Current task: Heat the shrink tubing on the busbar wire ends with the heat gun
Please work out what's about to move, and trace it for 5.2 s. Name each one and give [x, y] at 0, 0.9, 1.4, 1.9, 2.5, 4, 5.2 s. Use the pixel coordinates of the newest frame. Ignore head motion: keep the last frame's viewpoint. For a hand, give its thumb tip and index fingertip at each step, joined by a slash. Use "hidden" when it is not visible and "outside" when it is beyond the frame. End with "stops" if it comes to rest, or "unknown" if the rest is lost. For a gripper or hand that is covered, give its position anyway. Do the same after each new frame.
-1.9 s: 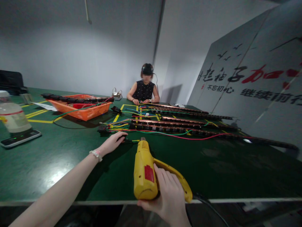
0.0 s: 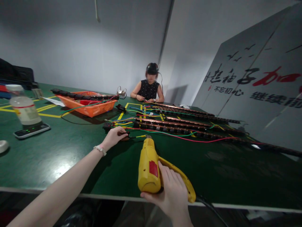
yellow heat gun: [151, 167] [127, 176] [128, 176] [151, 167] [150, 168] [132, 176] [141, 179]
black connector with yellow-tipped wire: [126, 137] [128, 137] [129, 137] [127, 138] [128, 140] [105, 128] [89, 128]
left hand: [128, 135]/[125, 134] [128, 134]/[127, 134] [127, 134]/[130, 132] [127, 135]/[130, 133] [129, 135]/[131, 134] [108, 125]/[106, 129] [126, 121]/[127, 119]
right hand: [141, 194]/[159, 163] [107, 218]/[137, 170] [109, 221]/[137, 170] [140, 193]/[159, 164] [137, 194]/[158, 166] [114, 219]/[141, 171] [159, 192]/[149, 172]

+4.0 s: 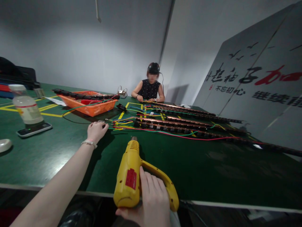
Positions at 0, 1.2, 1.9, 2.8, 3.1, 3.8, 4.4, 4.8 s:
yellow heat gun: [132, 174] [141, 177] [139, 176] [142, 179] [142, 180] [145, 180] [159, 175] [154, 173]
black connector with yellow-tipped wire: [106, 127] [89, 128] stops
long red busbar wire: [189, 139] [189, 139] [189, 139] [189, 139] [189, 139] [185, 141] [184, 141] [179, 141]
long green busbar wire: [163, 132] [163, 132] [163, 132] [163, 132] [163, 132] [162, 138] [159, 136] [155, 137]
left hand: [108, 125]/[107, 128] [127, 120]/[128, 118] [144, 135]/[142, 128] [138, 136]/[139, 134] [138, 136]/[138, 135] [132, 142]/[131, 141] [122, 138]/[120, 139] [112, 137]/[107, 140]
right hand: [114, 216]/[141, 169] [159, 191]/[149, 171] [155, 189]/[148, 173] [143, 225]/[149, 173] outside/[149, 173] outside/[152, 174] [151, 214]/[167, 170] [143, 207]/[162, 169]

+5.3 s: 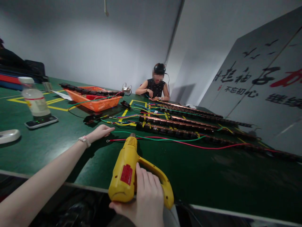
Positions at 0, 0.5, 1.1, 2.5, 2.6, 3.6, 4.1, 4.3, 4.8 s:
yellow heat gun: [128, 170] [124, 172] [150, 175] [108, 170] [109, 170] [155, 168] [128, 168] [113, 167] [109, 166]
left hand: [116, 129]/[106, 135] [116, 131]/[113, 140] [116, 130]/[109, 135] unknown
right hand: [108, 207]/[137, 166] [103, 216]/[134, 166] [165, 197]/[168, 172] [120, 187]/[128, 169] [122, 187]/[129, 170] [167, 186]/[174, 177] [139, 186]/[147, 173] [125, 183]/[133, 170] [120, 183]/[131, 169]

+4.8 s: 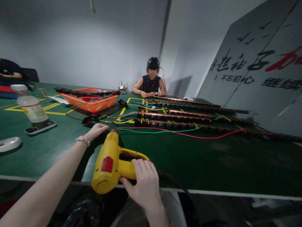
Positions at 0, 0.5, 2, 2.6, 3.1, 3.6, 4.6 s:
yellow heat gun: [110, 163] [140, 159] [108, 162] [137, 162] [152, 160] [128, 162] [119, 162]
right hand: [122, 177]/[131, 163] [152, 174]/[160, 162] [117, 178]/[124, 164] [149, 173]/[150, 165] [165, 174]/[163, 167] [138, 179]/[140, 162] [133, 173]/[133, 165]

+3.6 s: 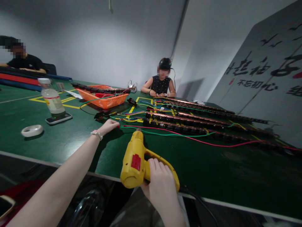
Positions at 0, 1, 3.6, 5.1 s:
yellow heat gun: [136, 160] [128, 159] [125, 160] [118, 158]
right hand: [145, 178]/[148, 161] [140, 172]/[141, 163] [137, 171]/[140, 165] [128, 172]/[131, 158]

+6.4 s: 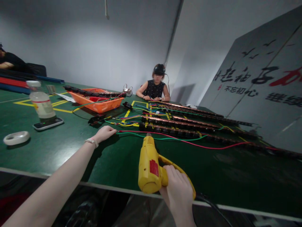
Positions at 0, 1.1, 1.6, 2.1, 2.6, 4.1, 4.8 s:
yellow heat gun: [152, 165] [106, 165] [133, 163] [150, 165] [127, 165] [149, 166] [121, 166]
right hand: [165, 180]/[163, 170] [117, 178]/[123, 170] [146, 175]/[147, 168] [162, 177]/[162, 169] [142, 178]/[141, 168] [164, 180]/[162, 170] [133, 182]/[134, 169]

